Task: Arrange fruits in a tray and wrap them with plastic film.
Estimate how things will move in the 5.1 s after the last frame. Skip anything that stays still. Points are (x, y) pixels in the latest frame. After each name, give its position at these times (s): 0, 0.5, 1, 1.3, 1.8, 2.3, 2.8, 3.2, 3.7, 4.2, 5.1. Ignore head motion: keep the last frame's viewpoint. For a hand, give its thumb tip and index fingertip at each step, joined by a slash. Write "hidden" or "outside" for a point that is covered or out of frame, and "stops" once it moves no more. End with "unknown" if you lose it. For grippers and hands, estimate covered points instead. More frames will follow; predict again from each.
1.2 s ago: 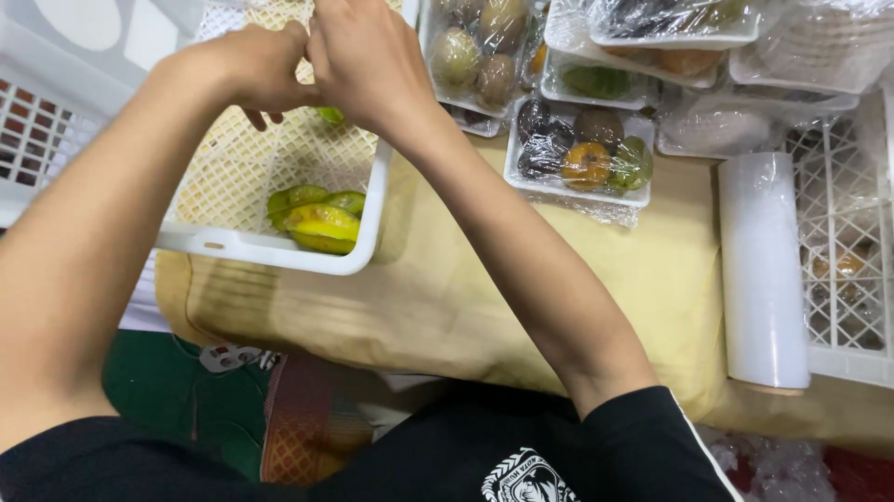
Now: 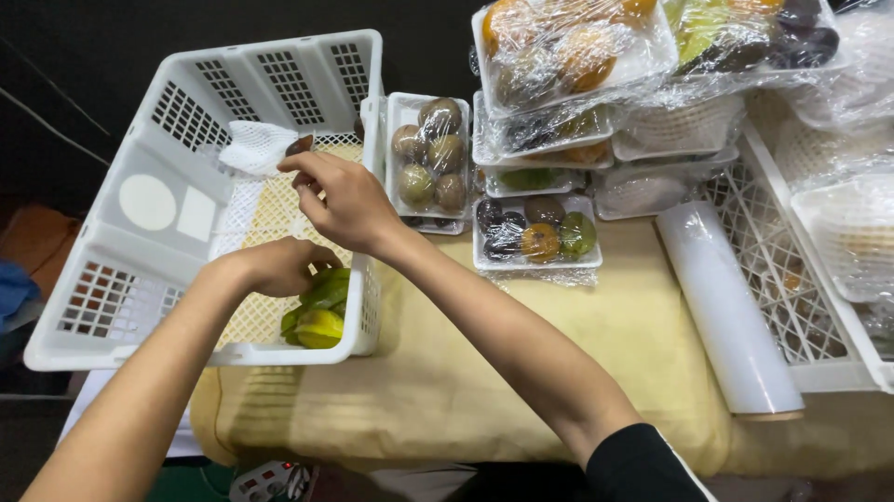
plastic-wrapped white tray of mixed fruit: (536, 231) (536, 231) (536, 231) (536, 237) (533, 252) (535, 257) (535, 264) (529, 262) (501, 269) (517, 298) (547, 306)
left hand: (305, 284)/(335, 274) (328, 262)/(345, 253) (506, 308)/(498, 272) (495, 258)/(473, 242) (481, 265)/(474, 254) (484, 256)/(471, 258) (496, 266)/(496, 238) (452, 251)/(475, 233) (428, 252)/(444, 269) (452, 251)/(462, 270) (531, 247)/(522, 259)
right hand: (305, 187)/(281, 166) (472, 221)/(454, 210) (606, 228)/(614, 210) (594, 234)/(602, 219) (593, 240)/(593, 236) (600, 234)/(603, 225) (600, 237)/(583, 228) (593, 246)/(588, 224) (561, 288)/(553, 234) (568, 251)/(568, 256) (596, 260)/(582, 238)

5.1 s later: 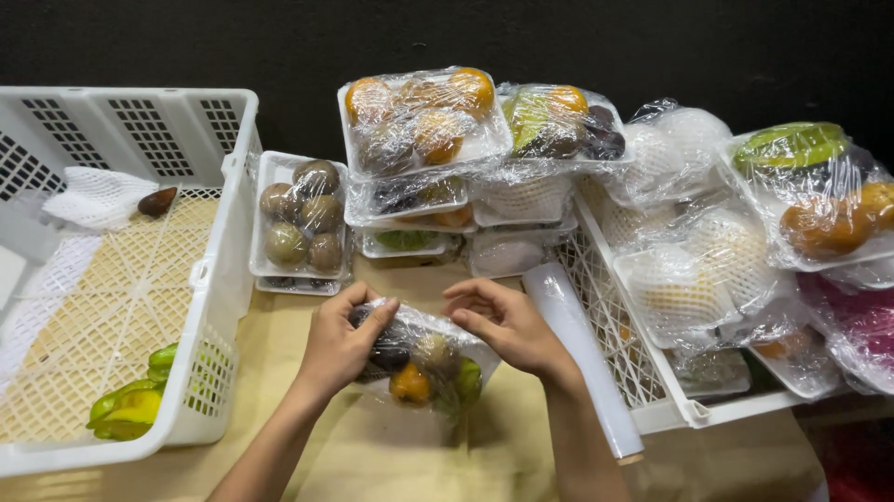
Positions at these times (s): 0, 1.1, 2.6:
left hand: (399, 303)/(391, 315) (405, 316)/(398, 326) (381, 328)/(427, 333)
right hand: (454, 313)/(444, 294) (453, 329)/(460, 307) (484, 330)/(460, 340)

